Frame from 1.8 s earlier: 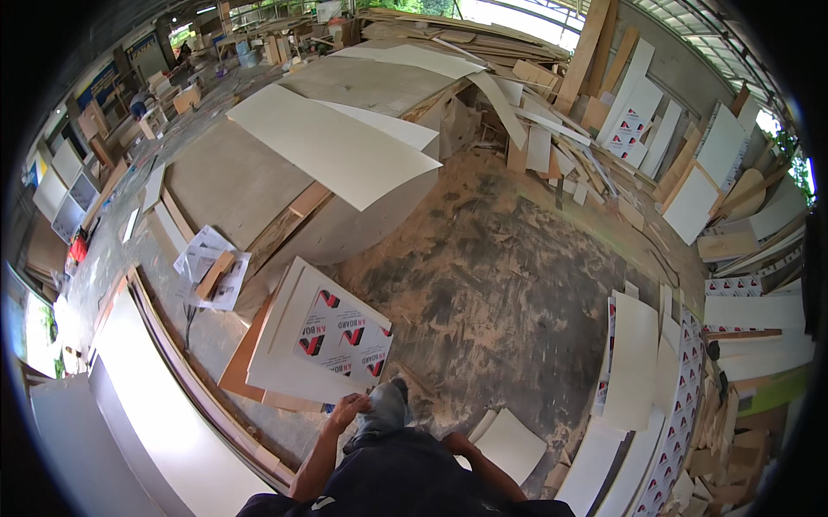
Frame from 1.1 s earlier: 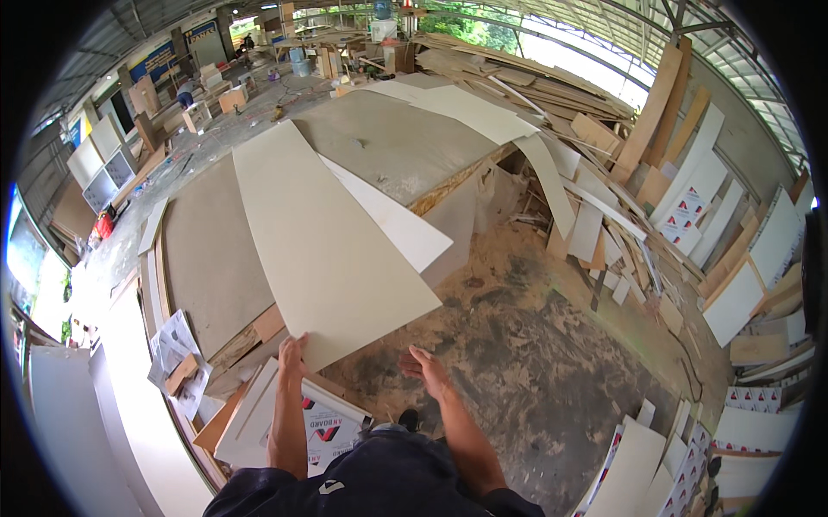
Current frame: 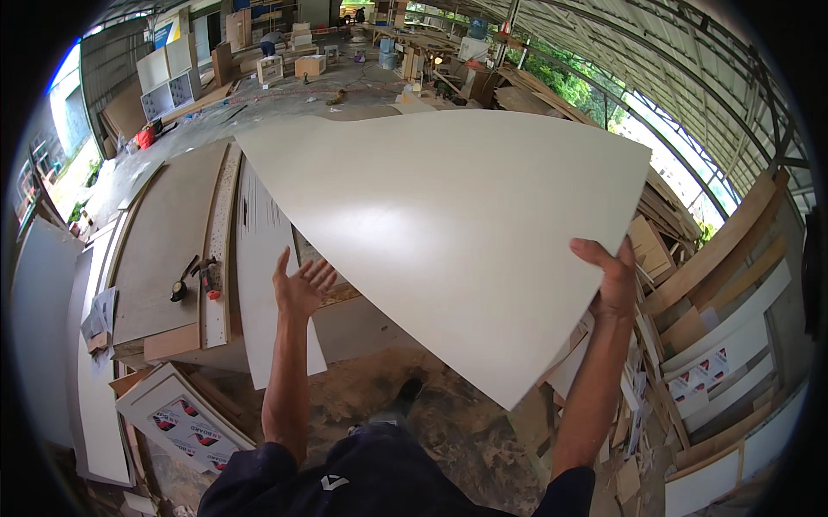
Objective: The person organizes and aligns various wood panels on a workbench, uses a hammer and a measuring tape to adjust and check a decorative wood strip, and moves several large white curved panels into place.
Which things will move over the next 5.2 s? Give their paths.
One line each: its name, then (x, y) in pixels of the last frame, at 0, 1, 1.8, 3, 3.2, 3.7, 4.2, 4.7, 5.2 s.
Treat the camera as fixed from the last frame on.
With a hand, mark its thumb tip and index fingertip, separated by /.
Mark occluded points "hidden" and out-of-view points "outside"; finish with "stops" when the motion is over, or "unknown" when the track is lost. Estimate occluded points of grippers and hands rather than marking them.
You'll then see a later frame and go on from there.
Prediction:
large cream laminate sheet: (459, 213) (565, 206) (530, 234) (480, 165) stops
narrow white scratched panel: (264, 246) (264, 246) (264, 246) (264, 246) (263, 248) (306, 199) (398, 186) (388, 181) (379, 179)
left hand: (293, 252)/(314, 263) (517, 231)/(500, 243) (502, 262)/(493, 258) (284, 425)/(280, 428) (268, 397)/(259, 398) (277, 362)/(274, 361) (219, 351)/(209, 354) (245, 328)/(206, 313) (247, 339)/(216, 314)
right hand: (581, 244)/(587, 215) (695, 303)/(699, 297) (609, 363)/(610, 362) (373, 328)/(370, 330) (308, 342)/(310, 346) (361, 250)/(366, 258) (464, 261)/(466, 268) (395, 257)/(400, 247) (217, 301)/(225, 286)

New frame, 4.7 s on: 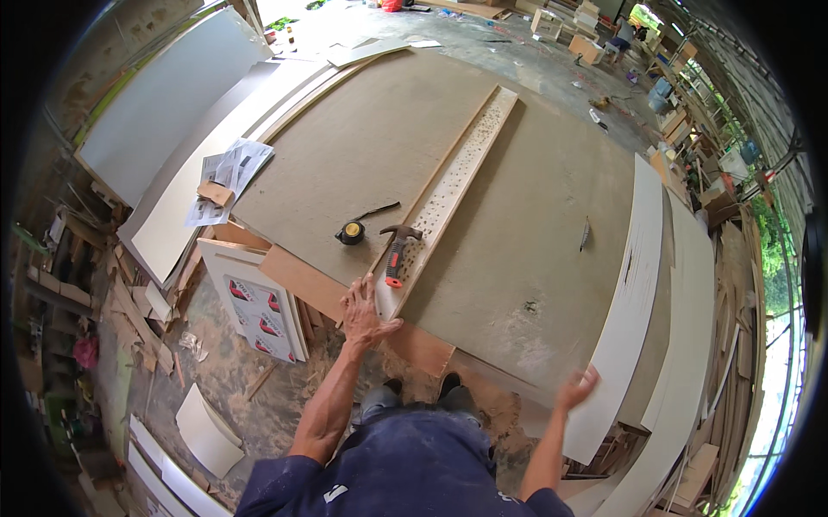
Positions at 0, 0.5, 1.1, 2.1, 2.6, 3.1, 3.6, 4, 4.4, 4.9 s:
long speckled white board with wood edges: (444, 191) (438, 187) (441, 192) (419, 175) (408, 175) (414, 170) stops
claw hammer with black and orange handle: (396, 253) (395, 249) (465, 362) (424, 325) (381, 285) (408, 295) (396, 288) (395, 291) (382, 276) (399, 281)
black and yellow tape measure: (351, 233) (351, 233) (351, 233) (304, 210) stops
left hand: (399, 323)/(368, 276) (394, 335)/(377, 281) (373, 294)/(354, 264) (314, 220)/(307, 200) (383, 268)/(379, 242) (375, 241)/(380, 247) (373, 242)/(373, 258) (375, 242)/(377, 256) (372, 239)/(369, 256) (373, 241)/(368, 257)
right hand: (575, 372)/(586, 367) (387, 266)/(408, 256) (451, 365)/(464, 362) (407, 342)/(423, 344) (368, 291)/(374, 302) (417, 290)/(405, 292) (408, 280)/(398, 285) (406, 287)/(394, 289) (392, 270)/(384, 276) (400, 271)/(395, 276)

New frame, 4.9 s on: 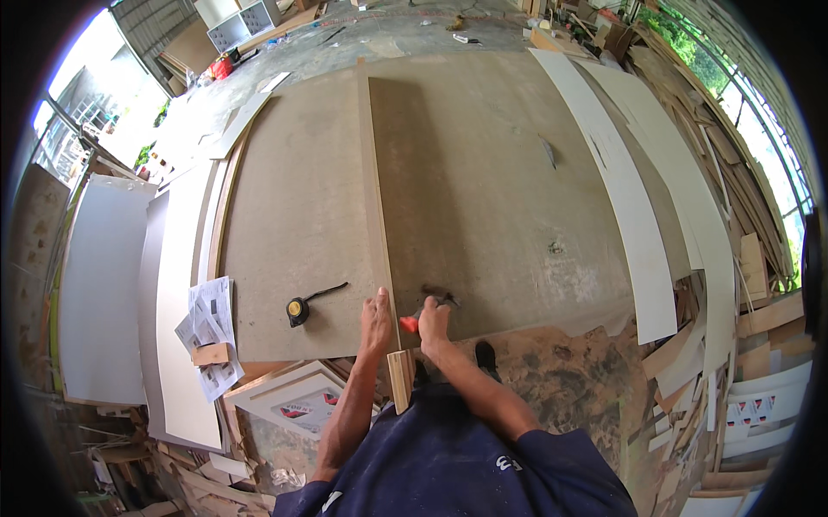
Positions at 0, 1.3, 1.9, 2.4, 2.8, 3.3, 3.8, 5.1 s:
long speckled white board with wood edges: (375, 211) (343, 280) (345, 287) (355, 287) (352, 288) (346, 291) (350, 290) (388, 221)
claw hammer with black and orange handle: (427, 309) (375, 281) (401, 250) (409, 210) (407, 206) (410, 218) (391, 222) (523, 279)
left hand: (377, 294)/(382, 308) (372, 416)/(361, 386) (363, 455)/(354, 428) (371, 485)/(362, 459) (368, 488)/(361, 463) (366, 490)/(359, 465) (364, 489)/(355, 464) (413, 318)/(392, 301)
right hand: (418, 299)/(416, 306) (376, 273)/(374, 287) (403, 240)/(399, 250) (407, 204)/(401, 216) (404, 204)/(396, 215) (407, 207)/(398, 218) (392, 214)/(387, 225) (526, 277)/(517, 281)

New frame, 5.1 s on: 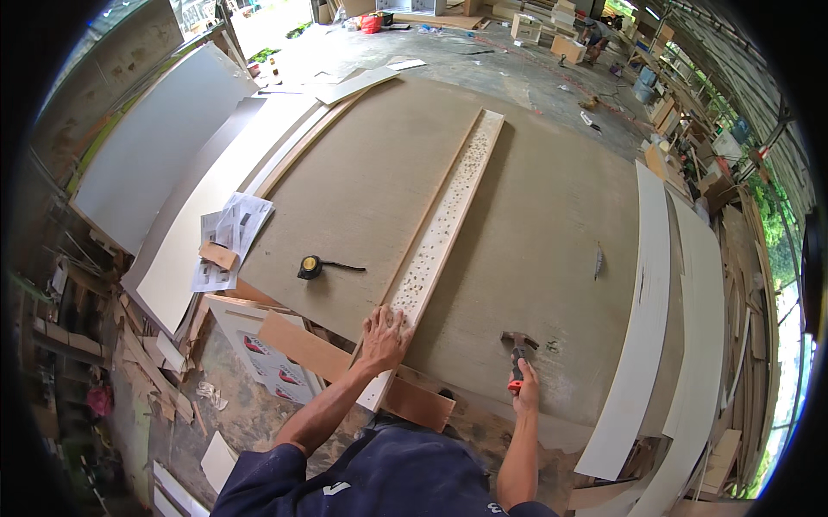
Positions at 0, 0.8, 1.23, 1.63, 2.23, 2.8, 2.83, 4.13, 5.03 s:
long speckled white board with wood edges: (437, 242) (407, 216) (407, 216) (407, 216) (407, 216) (419, 186) (422, 184) (390, 180) (373, 175)
claw hammer with black and orange handle: (517, 361) (418, 336) (396, 322) stops
black and yellow tape measure: (310, 266) (304, 254) (337, 249) (391, 297) (521, 326) (619, 290) (621, 291) (626, 285) (617, 278)
left hand: (406, 333)/(399, 309) (313, 266)/(301, 242) (344, 262)/(333, 236) (397, 316)/(403, 285) (509, 329)/(509, 315) (419, 210)/(421, 211) (416, 208)/(418, 209) (346, 286)/(316, 266) (328, 274)/(301, 257)
right hand: (522, 360)/(512, 359) (415, 336)/(412, 345) (391, 321)/(392, 330) (416, 330)/(441, 313) (501, 330)/(515, 322) (612, 295)/(618, 289) (614, 295)/(619, 289) (616, 291)/(618, 284) (604, 283)/(606, 276)

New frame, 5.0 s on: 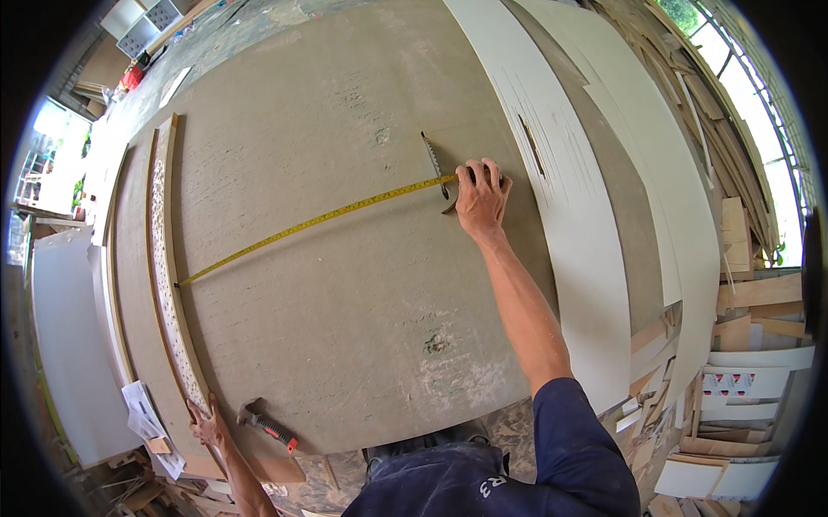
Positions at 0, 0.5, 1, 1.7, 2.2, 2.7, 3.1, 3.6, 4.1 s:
long speckled white board with wood edges: (166, 278) (166, 278) (166, 277) (165, 281) (165, 280) (166, 282) (172, 296) (195, 310) (219, 299)
black and yellow tape measure: (474, 176) (473, 179) (473, 179) (473, 179) (473, 180) (472, 178) (468, 177) (459, 296) (222, 449)
left hand: (211, 399)/(188, 402) (213, 410)/(205, 416) (223, 425)/(217, 434) (221, 424)/(218, 436) (221, 424)/(219, 435) (224, 428)/(219, 435) (228, 423)/(221, 431) (242, 415)/(231, 415) (215, 463)/(219, 444)
right hand: (467, 183)/(463, 172) (466, 183)/(462, 172) (466, 185)/(462, 174) (466, 185)/(461, 173) (466, 184)/(462, 174) (465, 185)/(461, 174) (464, 181)/(460, 172) (453, 286)/(452, 273) (215, 466)/(207, 445)

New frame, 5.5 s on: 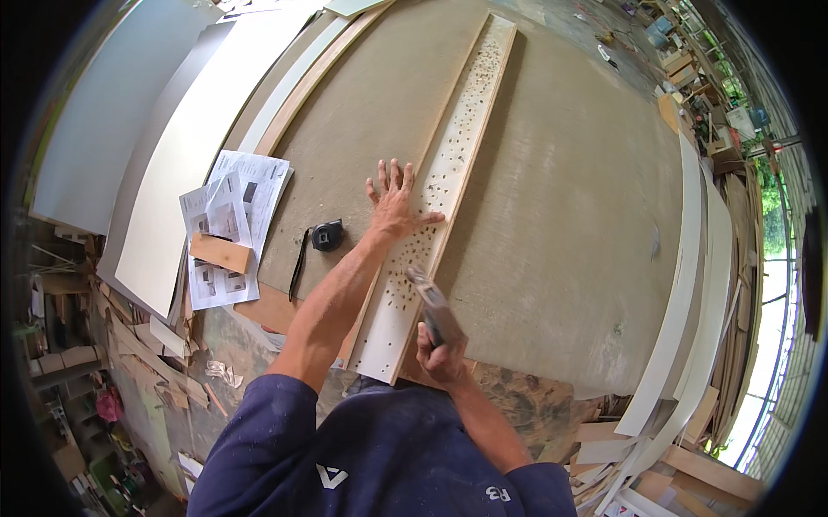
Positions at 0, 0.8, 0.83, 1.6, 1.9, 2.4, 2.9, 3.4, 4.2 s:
claw hammer with black and orange handle: (435, 314) (436, 318) (424, 316) (513, 168) (496, 153) (483, 170) (498, 73) (507, 47) (507, 53)
right hand: (419, 327)/(435, 311) (420, 328)/(435, 314) (418, 330)/(432, 316) (485, 184)/(497, 187) (485, 174)/(497, 178) (472, 190)/(486, 193) (490, 82)/(500, 93) (497, 62)/(506, 69) (494, 67)/(503, 75)

